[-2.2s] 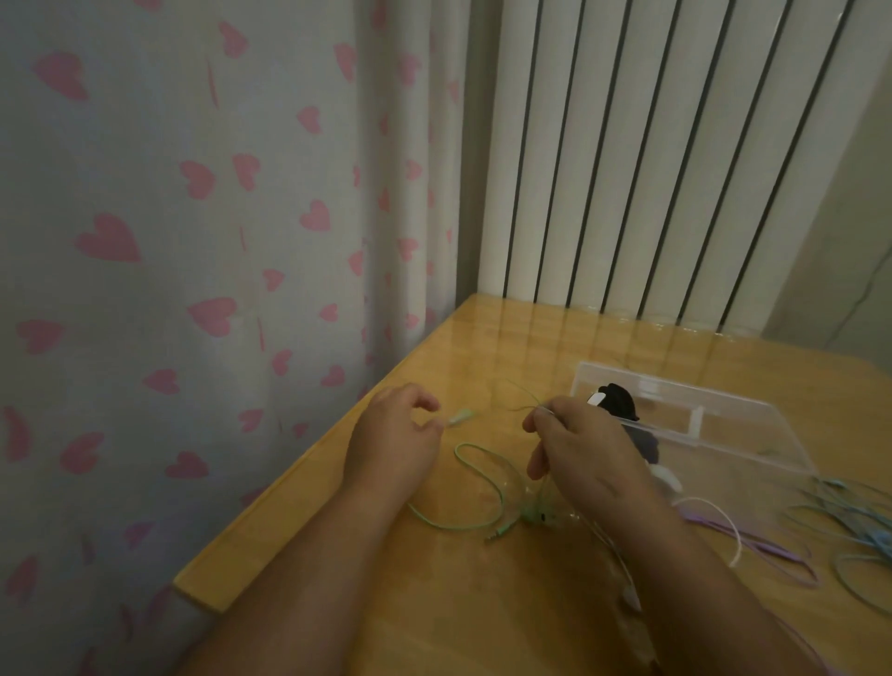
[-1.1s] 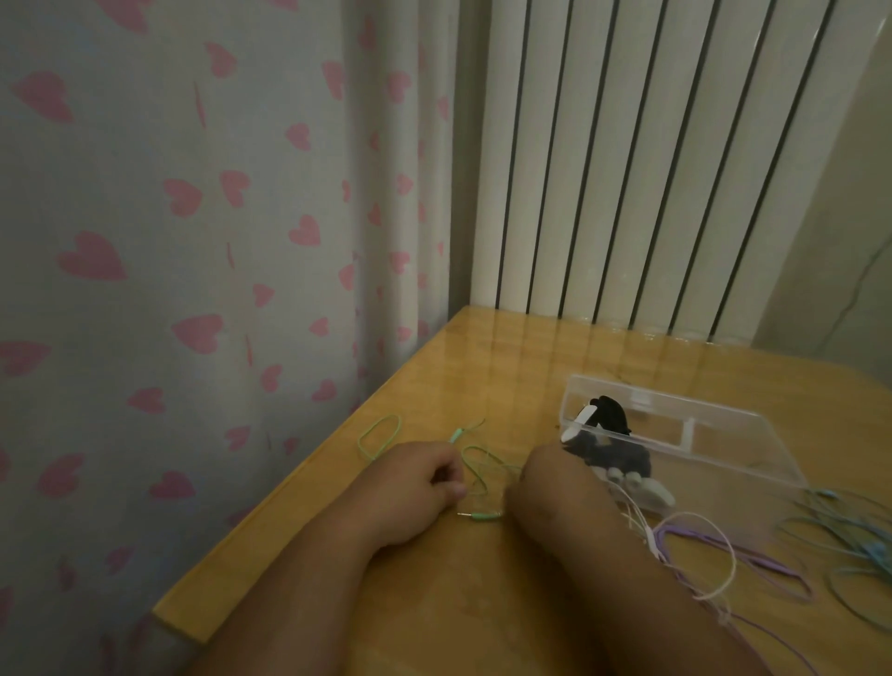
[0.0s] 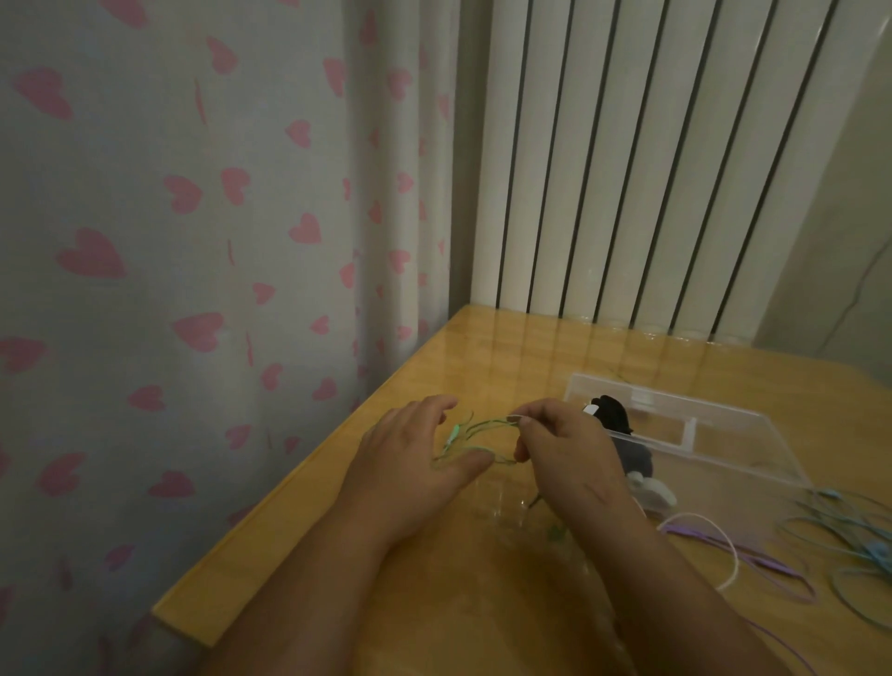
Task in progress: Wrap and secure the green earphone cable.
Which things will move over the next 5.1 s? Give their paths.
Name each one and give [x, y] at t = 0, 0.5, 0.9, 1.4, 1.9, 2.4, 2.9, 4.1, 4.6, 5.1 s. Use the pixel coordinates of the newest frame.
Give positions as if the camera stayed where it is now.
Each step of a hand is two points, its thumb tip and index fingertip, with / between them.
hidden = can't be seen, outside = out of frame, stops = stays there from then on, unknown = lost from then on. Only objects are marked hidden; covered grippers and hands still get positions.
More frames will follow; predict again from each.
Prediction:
green earphones: [481, 439] [494, 449] [489, 454] [481, 420] [484, 419] [490, 415] [508, 404] [475, 406] [473, 420] [455, 422]
left hand: [491, 450]/[464, 396] [508, 541]/[487, 401] [479, 439]/[474, 430] [453, 418]/[465, 401] [469, 460]/[473, 418] [497, 461]/[485, 401] [474, 453]/[471, 450] [455, 414]/[453, 402] [461, 412]/[457, 398] [417, 373]/[429, 387]
right hand: [526, 411]/[506, 415] [535, 400]/[515, 404] [520, 403]/[499, 408] [524, 394]/[514, 423] [537, 380]/[517, 412] [528, 379]/[508, 410] [568, 366]/[547, 389] [522, 411]/[507, 422] [492, 424]/[481, 423] [463, 431]/[468, 456]

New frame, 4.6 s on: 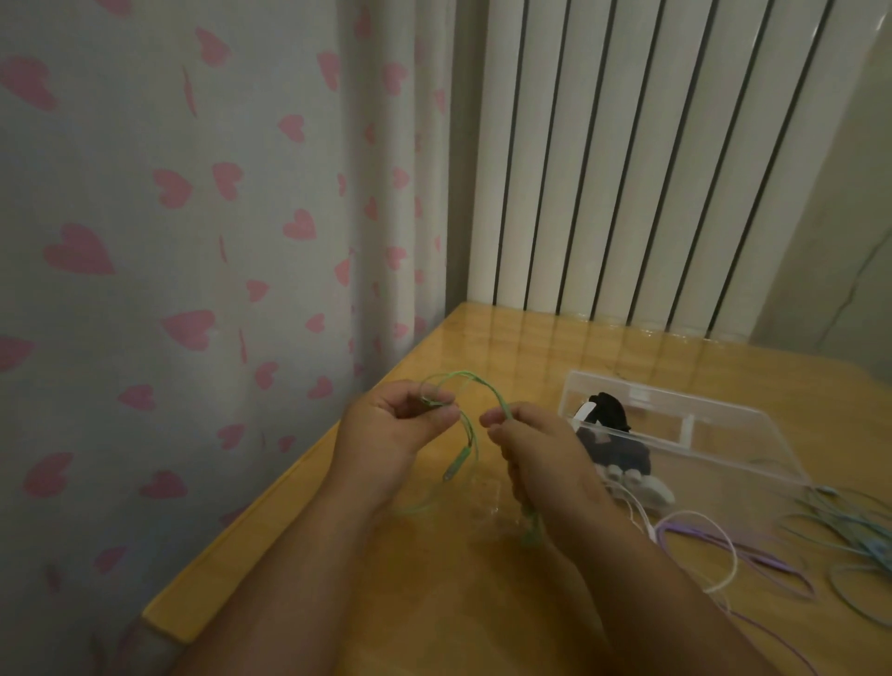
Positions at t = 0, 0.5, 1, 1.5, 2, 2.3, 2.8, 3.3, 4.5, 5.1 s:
green earphones: [470, 418] [452, 420] [463, 435] [449, 437] [447, 461] [441, 444] [442, 447] [441, 434] [453, 432] [457, 395]
left hand: [458, 410]/[454, 396] [413, 370]/[425, 384] [407, 382]/[407, 373] [387, 374]/[401, 386] [366, 375]/[383, 380] [364, 379]/[379, 378] [348, 373]/[373, 403] [348, 372]/[362, 404] [383, 404]/[373, 416] [346, 368]/[368, 358]
right hand: [490, 422]/[478, 421] [460, 429]/[466, 454] [474, 436]/[484, 473] [476, 448]/[479, 477] [491, 481]/[490, 496] [488, 437]/[490, 467] [490, 441]/[496, 466] [493, 426]/[513, 443] [494, 443]/[519, 453] [544, 386]/[543, 429]

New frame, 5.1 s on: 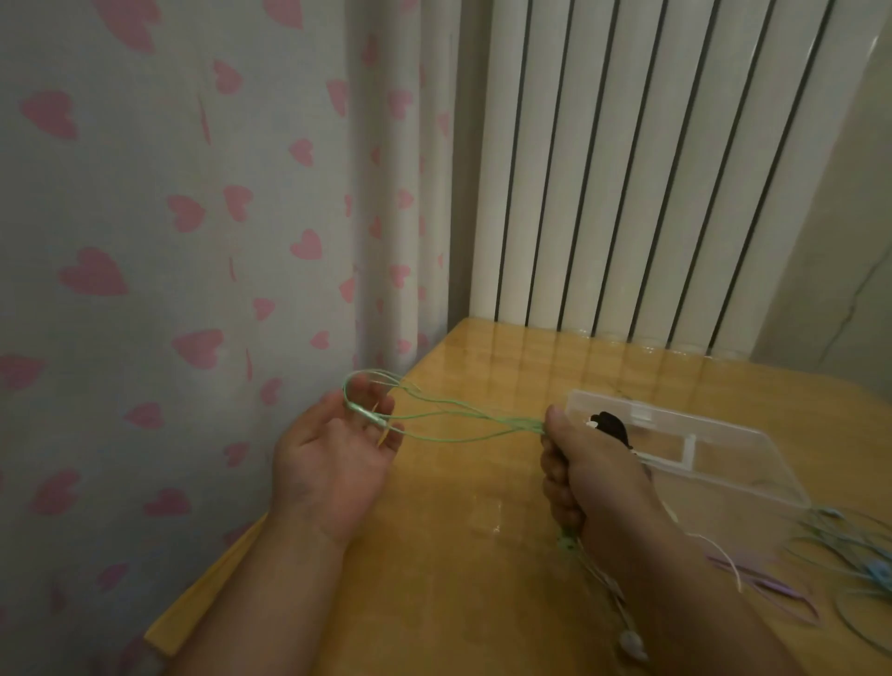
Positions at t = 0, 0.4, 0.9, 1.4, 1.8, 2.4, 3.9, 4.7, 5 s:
green earphones: [460, 415] [445, 442] [429, 471] [433, 481] [466, 504] [473, 498] [499, 467] [478, 483] [464, 498]
left hand: [351, 389]/[372, 378] [333, 366]/[358, 351] [308, 379]/[342, 379] [357, 382]/[387, 414] [431, 405]/[429, 459] [462, 426]/[448, 483] [451, 460]/[456, 447] [430, 439]/[441, 427] [437, 440]/[450, 430]
right hand: [546, 406]/[545, 450] [503, 460]/[492, 490] [473, 474]/[469, 516] [513, 463]/[494, 475] [503, 438]/[498, 467] [483, 447]/[477, 451] [527, 414]/[520, 460] [482, 447]/[451, 506] [452, 511]/[457, 538]

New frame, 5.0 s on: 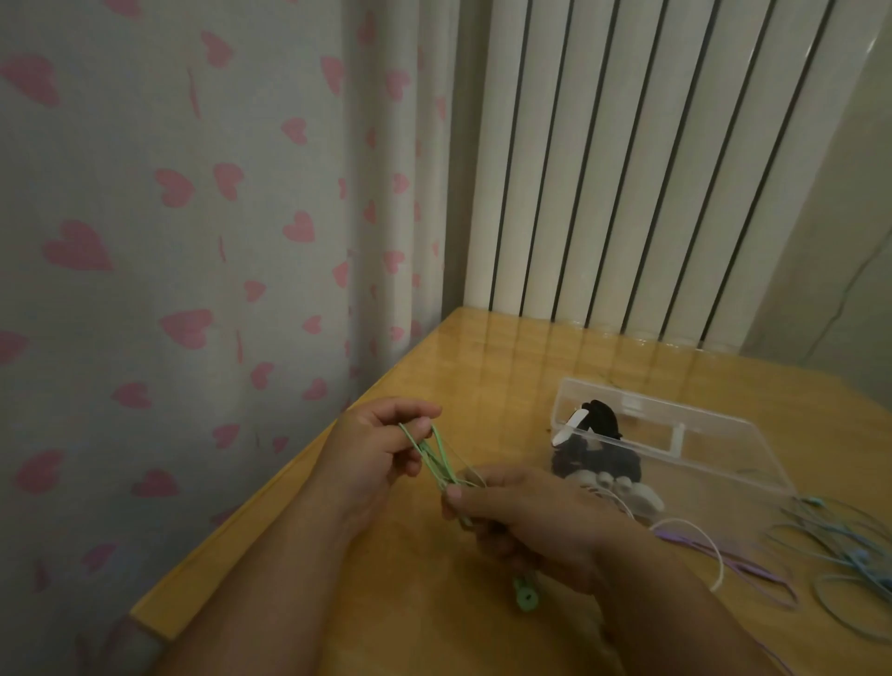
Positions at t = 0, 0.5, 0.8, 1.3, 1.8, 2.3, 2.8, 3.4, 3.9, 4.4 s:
green earphones: [453, 481] [461, 479] [465, 469] [446, 459] [462, 445] [473, 435] [472, 448] [488, 407] [477, 426] [469, 451]
left hand: [427, 424]/[441, 414] [432, 430]/[446, 411] [431, 439]/[448, 410] [399, 445]/[399, 370] [414, 436]/[428, 405] [427, 426]/[443, 424] [425, 434]/[432, 416] [433, 430]/[431, 424] [447, 375]/[498, 382] [445, 425]/[463, 414]
right hand: [441, 493]/[445, 520] [457, 506]/[442, 506] [471, 482]/[445, 494] [461, 472]/[450, 503] [491, 447]/[475, 466] [502, 434]/[488, 461] [501, 445]/[486, 482] [517, 413]/[496, 446] [489, 430]/[474, 467] [482, 450]/[468, 470]

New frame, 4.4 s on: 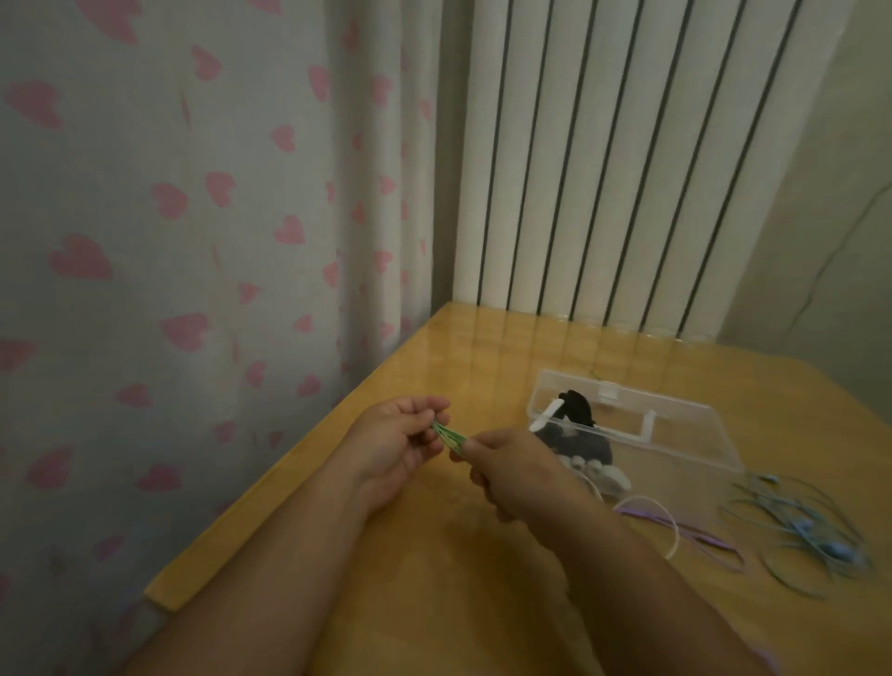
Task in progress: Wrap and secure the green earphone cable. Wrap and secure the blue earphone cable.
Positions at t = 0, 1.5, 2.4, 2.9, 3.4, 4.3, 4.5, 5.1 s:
green earphones: [453, 440] [546, 527] [545, 525] [562, 559] [567, 519] stops
blue earphones: [803, 527] [803, 527] [803, 527] [803, 527] [803, 527] [803, 527] [821, 542] [788, 533]
left hand: [432, 417]/[449, 407] [551, 491]/[555, 485] [549, 492]/[556, 491] [546, 493]/[553, 491] [539, 458]/[545, 459] [790, 521]/[828, 485] [813, 524]/[843, 488] [797, 524]/[794, 499]
right hand: [465, 439]/[453, 458] [570, 537]/[559, 528] [559, 525]/[555, 526] [583, 502]/[570, 504] [617, 503]/[599, 500] [848, 584]/[837, 546] [820, 590]/[861, 561] [827, 547]/[837, 541]

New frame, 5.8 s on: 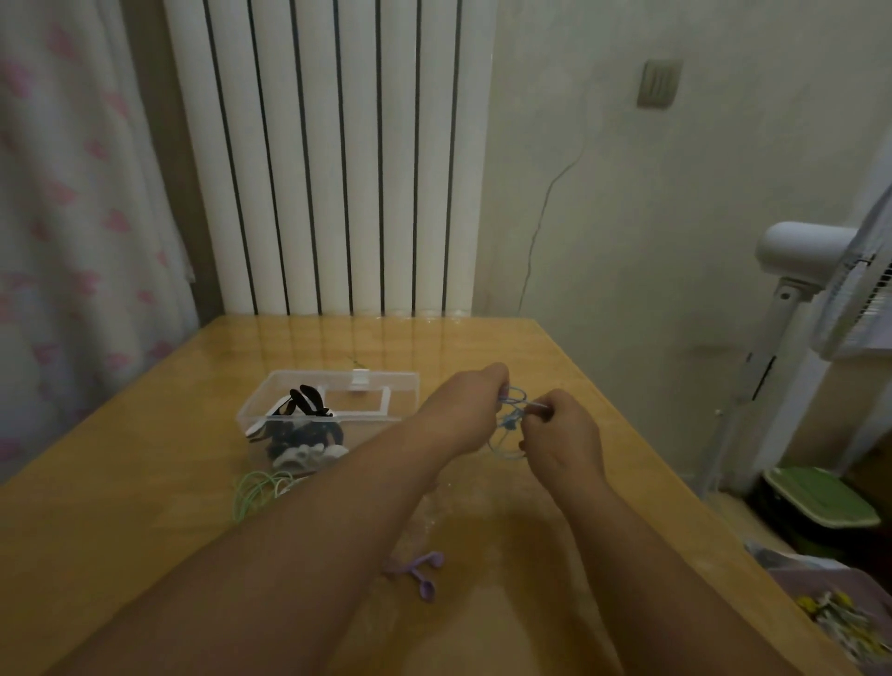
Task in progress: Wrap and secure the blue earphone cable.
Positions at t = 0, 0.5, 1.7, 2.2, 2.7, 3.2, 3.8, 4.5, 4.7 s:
blue earphones: [509, 420] [414, 361] [148, 508] [146, 507] [120, 495] [124, 489] [133, 524] [96, 464] [108, 469]
left hand: [490, 398]/[499, 397] [400, 329]/[404, 328] [90, 443]/[100, 451] [86, 455]/[102, 449] outside/[5, 437] [26, 484]/[39, 425] [115, 462]/[150, 429] outside [2, 424]/[17, 457]
right hand: [533, 413]/[526, 415] [437, 353]/[432, 355] [178, 447]/[170, 461] [184, 435]/[180, 432] [190, 433]/[197, 426] [206, 408]/[185, 396] [152, 419]/[117, 426] [197, 374]/[206, 407] [201, 406]/[201, 423]

